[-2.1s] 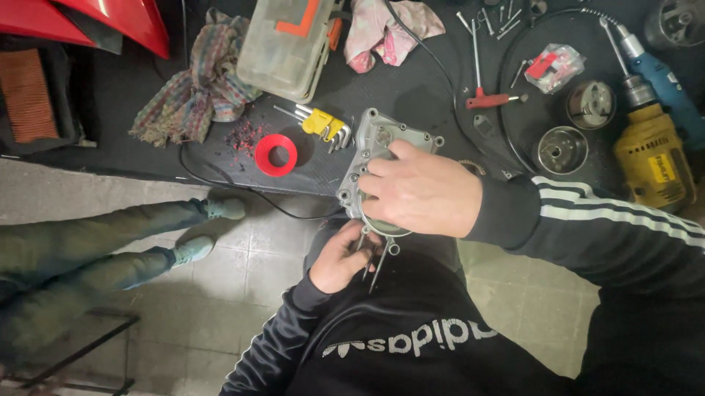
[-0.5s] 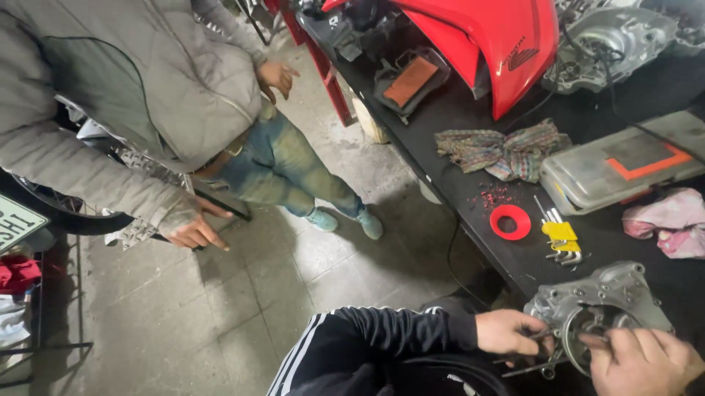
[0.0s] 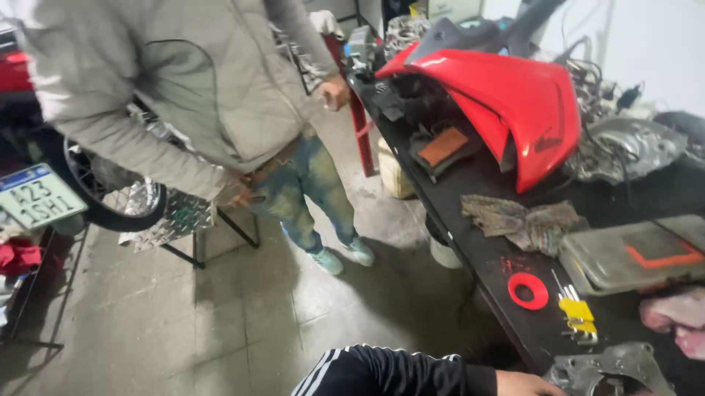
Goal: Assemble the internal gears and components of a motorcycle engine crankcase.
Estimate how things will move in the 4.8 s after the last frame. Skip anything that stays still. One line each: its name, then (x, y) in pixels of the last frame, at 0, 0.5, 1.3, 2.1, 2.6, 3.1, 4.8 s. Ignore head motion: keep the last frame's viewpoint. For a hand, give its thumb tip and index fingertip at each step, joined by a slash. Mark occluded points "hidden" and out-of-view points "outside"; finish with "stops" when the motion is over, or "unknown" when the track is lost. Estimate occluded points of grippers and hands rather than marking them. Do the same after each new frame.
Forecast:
silver engine crankcase half: (606, 376) (616, 381) (636, 392) outside outside outside outside
left hand: outside (517, 344)/(529, 355) outside outside/(614, 393) (647, 385)/(648, 377) (515, 359)/(524, 353) (520, 311)/(520, 295)

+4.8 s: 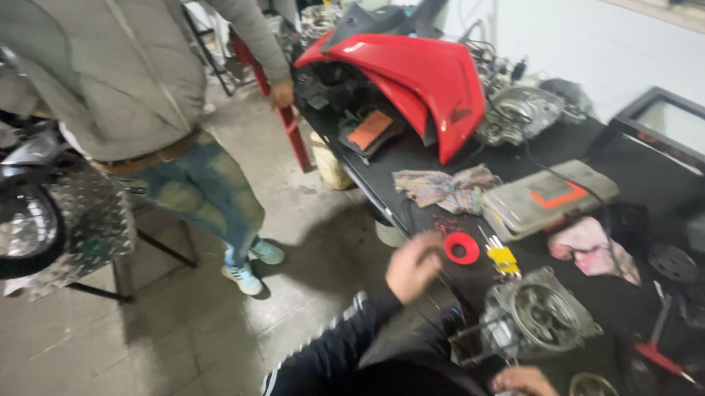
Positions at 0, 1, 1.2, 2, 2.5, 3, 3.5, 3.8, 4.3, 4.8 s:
silver engine crankcase half: (536, 317) (536, 317) (536, 317) (551, 331) (550, 331) (551, 330) (550, 331) (546, 330) (546, 325) (536, 340)
thin metal pick tool: hidden hidden outside (587, 347) hidden hidden hidden hidden hidden hidden
left hand: (438, 256)/(437, 243) (357, 214)/(347, 166) (404, 244)/(408, 243) (482, 343)/(488, 349) (479, 343)/(487, 350) (481, 342)/(488, 349) (480, 342)/(487, 350) (478, 343)/(486, 349) (474, 346)/(480, 346) (469, 354)/(473, 357)

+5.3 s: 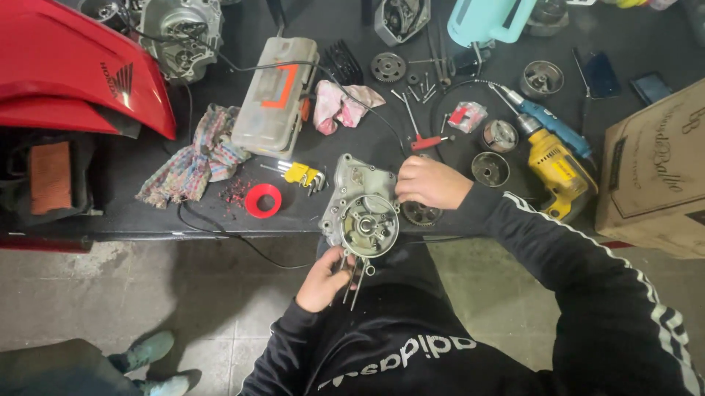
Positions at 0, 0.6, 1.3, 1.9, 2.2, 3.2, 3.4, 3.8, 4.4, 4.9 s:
silver engine crankcase half: (362, 211) (365, 213) (365, 212) (362, 207) (363, 206) (356, 196) (353, 204) (365, 203) (365, 203) (360, 206)
thin metal pick tool: (398, 201) (400, 178) (399, 186) (398, 174) hidden hidden hidden hidden hidden hidden
left hand: (350, 272)/(353, 263) (352, 272)/(356, 265) (350, 276)/(355, 266) (347, 272)/(349, 266) (350, 267)/(354, 259) (333, 221)/(343, 223) (316, 220)/(327, 219) (167, 258)/(154, 219) (290, 251)/(290, 241) (331, 251)/(339, 245)
right hand: (402, 204)/(402, 194) (407, 182)/(405, 174) (406, 181)/(406, 168) (403, 178)/(405, 158) (399, 175)/(400, 162) (395, 124)/(395, 127) (399, 141)/(388, 150) (359, 283)/(355, 278) (410, 246)/(404, 232) (382, 164)/(378, 158)

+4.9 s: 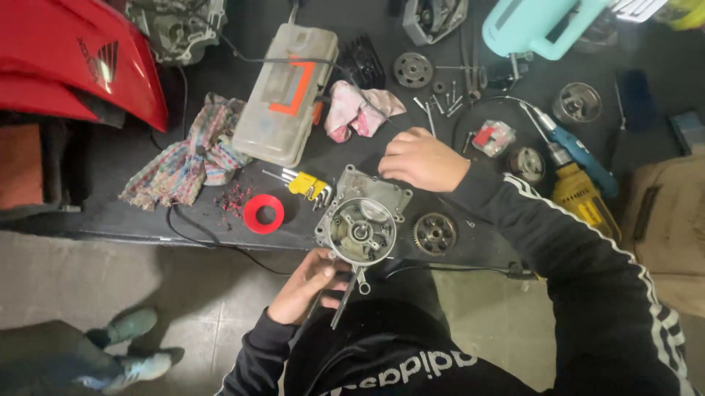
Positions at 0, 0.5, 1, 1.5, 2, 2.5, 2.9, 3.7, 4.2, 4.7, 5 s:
silver engine crankcase half: (362, 222) (363, 219) (360, 217) (365, 230) (366, 234) (371, 231) (374, 233) (375, 234) (376, 238) (371, 235) (363, 235)
left hand: (328, 267)/(336, 257) (341, 270)/(347, 261) (341, 269)/(352, 264) (347, 273)/(354, 271) (351, 275)/(355, 277) (349, 273)/(354, 277) (352, 275)/(352, 280) (351, 279)/(353, 284) (350, 275)/(355, 276) (339, 271)/(343, 261) (336, 270)/(340, 263)
right hand: (391, 180)/(387, 173) (383, 176)/(381, 170) (374, 178)/(385, 173) (374, 186)/(387, 185) (377, 181)/(377, 176) (366, 200)/(360, 195) (365, 196)/(365, 195) (375, 206)/(372, 188) (376, 210)/(373, 197) (357, 215)/(353, 205) (348, 212)/(350, 208)

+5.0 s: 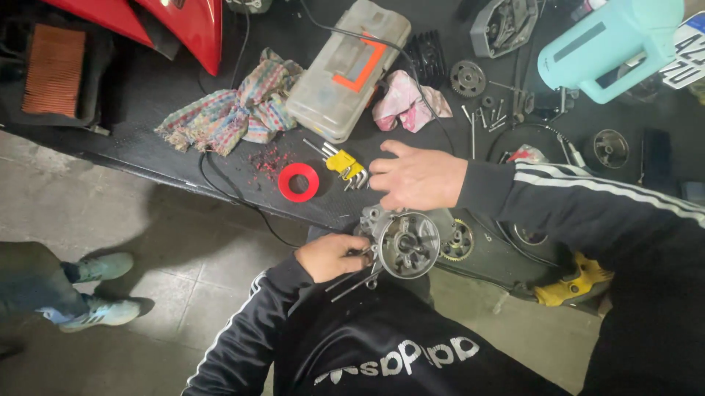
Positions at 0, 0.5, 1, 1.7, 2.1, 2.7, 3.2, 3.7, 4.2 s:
silver engine crankcase half: (404, 235) (403, 240) (404, 246) (402, 242) (403, 240) (416, 232) (416, 225) (417, 219) (408, 216)
thin metal pick tool: hidden hidden (406, 224) hidden hidden (475, 219) (443, 215) hidden hidden
left hand: (368, 264)/(370, 258) (361, 266)/(364, 258) (358, 274)/(364, 265) (355, 265)/(364, 260) (361, 255)/(363, 252) (370, 244)/(364, 236) (373, 240)/(364, 234) (374, 236)/(367, 230) (353, 235)/(353, 210)
right hand: (401, 210)/(404, 206) (400, 220)/(400, 205) (404, 224)/(408, 206) (403, 209)/(406, 192) (397, 214)/(405, 203) (482, 222)/(474, 217) (455, 213)/(455, 204) (440, 204)/(442, 197) (431, 197)/(431, 189)

